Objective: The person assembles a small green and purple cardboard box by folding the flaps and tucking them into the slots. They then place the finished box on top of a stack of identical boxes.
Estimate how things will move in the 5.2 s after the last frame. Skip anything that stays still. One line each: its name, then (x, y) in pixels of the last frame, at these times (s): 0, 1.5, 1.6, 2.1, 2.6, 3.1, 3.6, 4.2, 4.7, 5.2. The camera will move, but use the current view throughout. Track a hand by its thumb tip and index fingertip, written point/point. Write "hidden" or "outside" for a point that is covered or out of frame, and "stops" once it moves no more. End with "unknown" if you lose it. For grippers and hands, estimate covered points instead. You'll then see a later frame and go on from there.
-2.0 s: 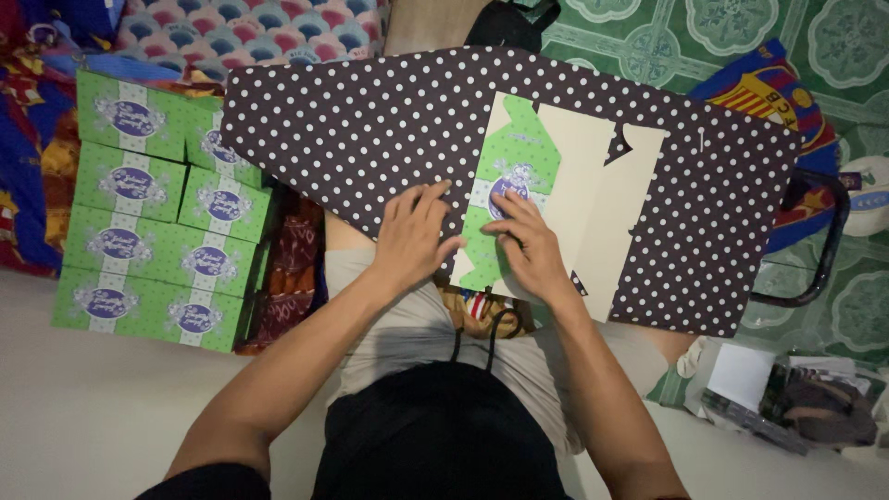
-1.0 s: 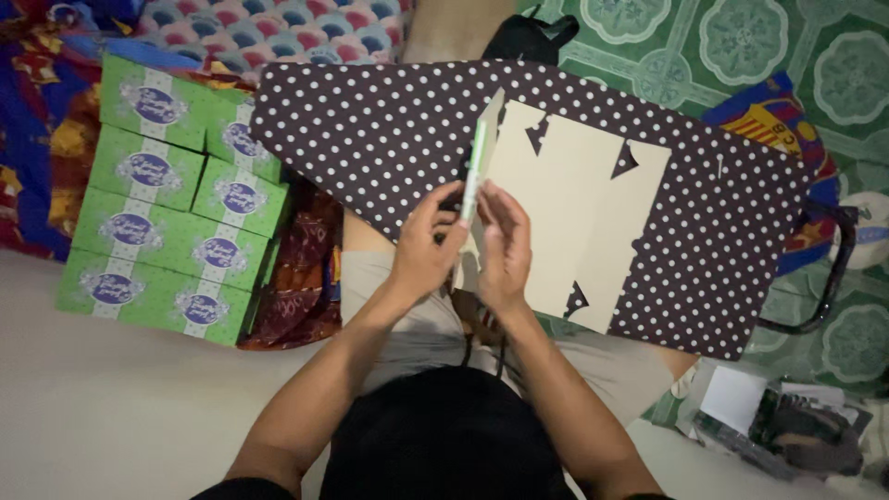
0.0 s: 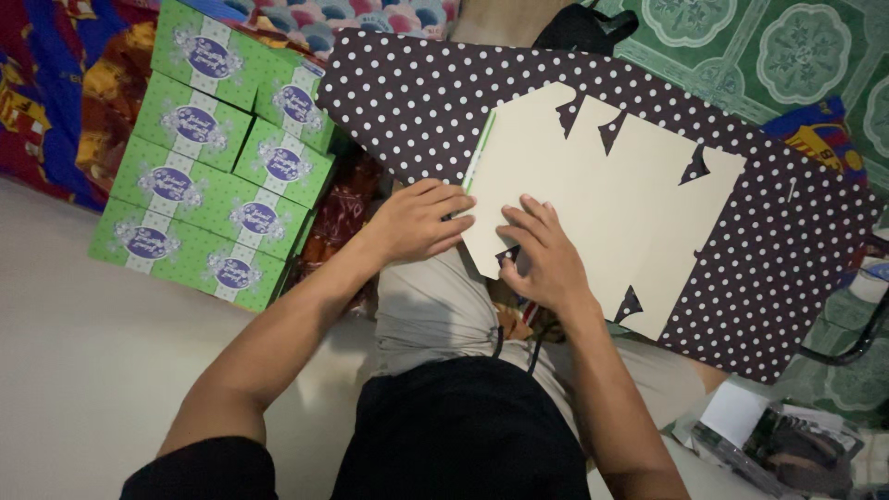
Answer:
green and purple cardboard box blank: (586, 208) (597, 203) (597, 203) (596, 203) (596, 201) (598, 199) (596, 201) (592, 199) (595, 201) (602, 253)
left hand: (457, 236)/(468, 220) (472, 218)/(464, 197) (472, 216)/(464, 196) (475, 208)/(462, 191) (472, 210)/(467, 186) (460, 208)/(463, 188) (464, 211)/(464, 187) (476, 211)/(463, 181) (463, 209)/(471, 162) (521, 195)/(513, 145)
right hand: (506, 259)/(500, 230) (514, 222)/(518, 195) (515, 222)/(519, 195) (495, 213)/(542, 170) (498, 218)/(536, 175) (519, 227)/(534, 200) (524, 231)/(532, 212) (502, 222)/(536, 204) (522, 229)/(537, 206) (531, 275)/(549, 231)

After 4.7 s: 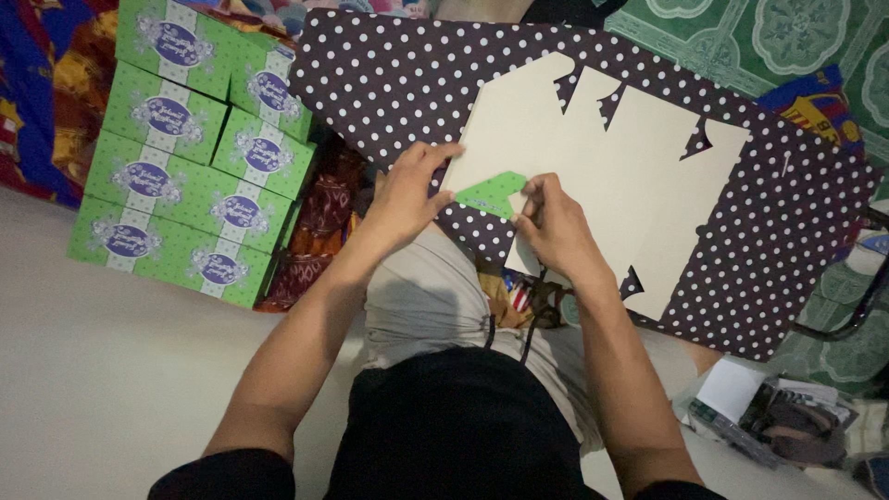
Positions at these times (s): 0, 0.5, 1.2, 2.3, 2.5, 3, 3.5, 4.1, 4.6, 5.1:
green and purple cardboard box blank: (589, 186) (597, 240) (609, 261) stops
left hand: (453, 199)/(459, 150) (513, 183)/(503, 130) (524, 183)/(546, 145) (519, 215)/(539, 182) (513, 216)/(534, 181) (509, 218)/(517, 187) (511, 218)/(524, 184) (507, 215)/(529, 182) (510, 225)/(517, 200) (511, 213)/(534, 182)
right hand: (515, 217)/(529, 193) (525, 265)/(542, 219) (568, 210)/(584, 183) (564, 238)/(556, 200) (555, 234)/(549, 198) (535, 214)/(534, 173) (543, 219)/(542, 180) (586, 235)/(586, 199) (499, 246)/(533, 169) (543, 264)/(578, 196)

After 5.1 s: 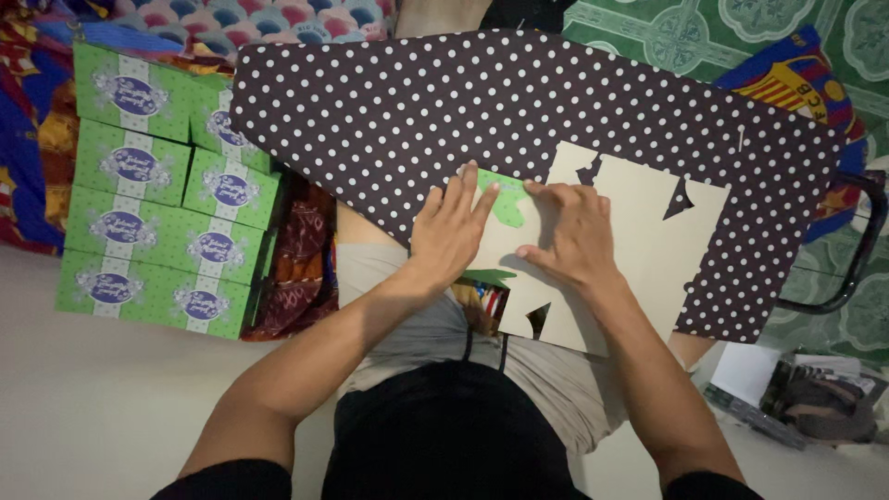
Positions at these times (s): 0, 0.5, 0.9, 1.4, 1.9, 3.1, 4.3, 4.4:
green and purple cardboard box blank: (575, 251) (562, 249) (555, 244) (557, 245) (561, 245) (558, 245) stops
left hand: (472, 212)/(491, 178) (511, 200)/(516, 177) (536, 199)/(531, 165) (518, 204)/(531, 196) (521, 225)/(529, 201) (512, 227)/(529, 197) (536, 218)/(529, 205) (550, 213)/(545, 198)
right hand: (511, 259)/(537, 186) (562, 209)/(579, 188) (551, 209)/(570, 188) (570, 216)/(562, 203) (541, 239)/(545, 218) (542, 245)/(560, 197) (621, 225)/(631, 207) (642, 220)/(654, 208)

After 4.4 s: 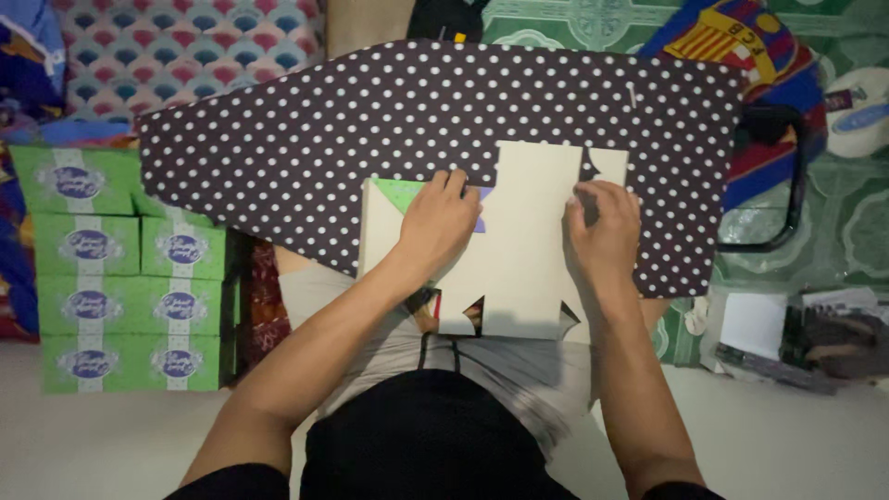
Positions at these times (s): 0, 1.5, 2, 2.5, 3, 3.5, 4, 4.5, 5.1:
green and purple cardboard box blank: (489, 243) (491, 263) (490, 262) (490, 263) (492, 263) (490, 263) (492, 261) (493, 262) (475, 257)
left hand: (478, 213)/(470, 200) (497, 216)/(518, 201) (532, 281)/(511, 218) (522, 276)/(514, 238) (531, 282)/(514, 222) (530, 281)/(514, 219) (515, 270)/(516, 224) (535, 280)/(514, 225) (513, 277)/(501, 216)
right hand: (571, 201)/(580, 187) (554, 227)/(558, 204) (549, 215)/(553, 208) (506, 221)/(503, 198) (532, 229)/(530, 198) (571, 238)/(588, 207) (509, 245)/(525, 198) (514, 247)/(523, 201) (599, 208)/(624, 183)

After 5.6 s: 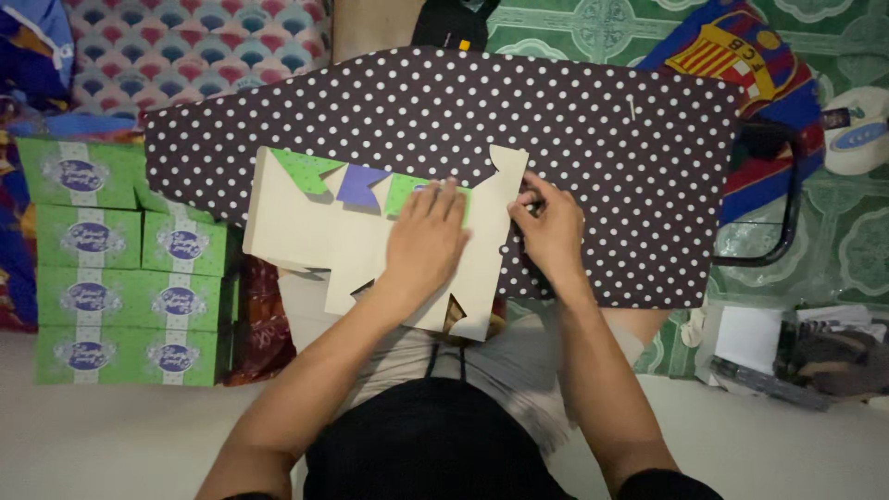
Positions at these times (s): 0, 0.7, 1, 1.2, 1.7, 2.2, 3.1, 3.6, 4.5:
green and purple cardboard box blank: (386, 237) (382, 234) (382, 235) (382, 235) (382, 235) (385, 234) (385, 234) (386, 235) (405, 170)
left hand: (467, 234)/(457, 195) (473, 220)/(469, 179) (472, 219)/(476, 185) (474, 220)/(478, 190) (482, 234)/(484, 203) (479, 238)/(486, 205) (486, 237)/(485, 216) stops
right hand: (513, 208)/(523, 176) (507, 208)/(522, 173) (513, 206)/(500, 191) (519, 217)/(498, 200) (500, 229)/(500, 209) (478, 236)/(490, 193) (455, 251)/(486, 194) (502, 251)/(538, 206) (515, 260)/(517, 235)

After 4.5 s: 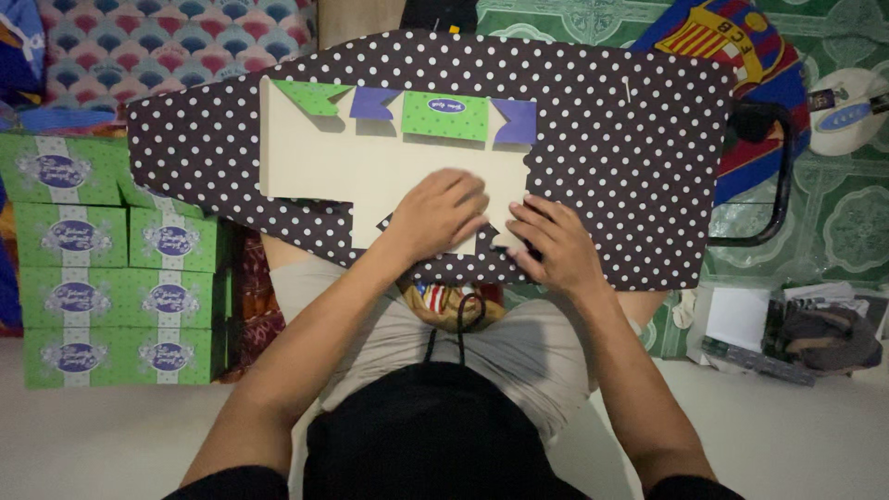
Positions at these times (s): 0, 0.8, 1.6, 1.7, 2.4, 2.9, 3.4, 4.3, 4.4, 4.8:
left hand: (484, 221)/(483, 200) (490, 211)/(480, 196) (489, 208)/(478, 196) (488, 209)/(479, 197) (500, 212)/(480, 203) (468, 222)/(464, 210) (426, 262)/(425, 229) (423, 211)/(400, 173) (426, 209)/(406, 176) (429, 212)/(417, 197)
right hand: (510, 250)/(511, 224) (512, 206)/(538, 164) (501, 211)/(528, 157) (506, 210)/(526, 162) (512, 211)/(529, 158) (514, 211)/(513, 183) (493, 242)/(476, 220) (476, 200)/(502, 181) (476, 201)/(499, 183) (443, 213)/(502, 168)

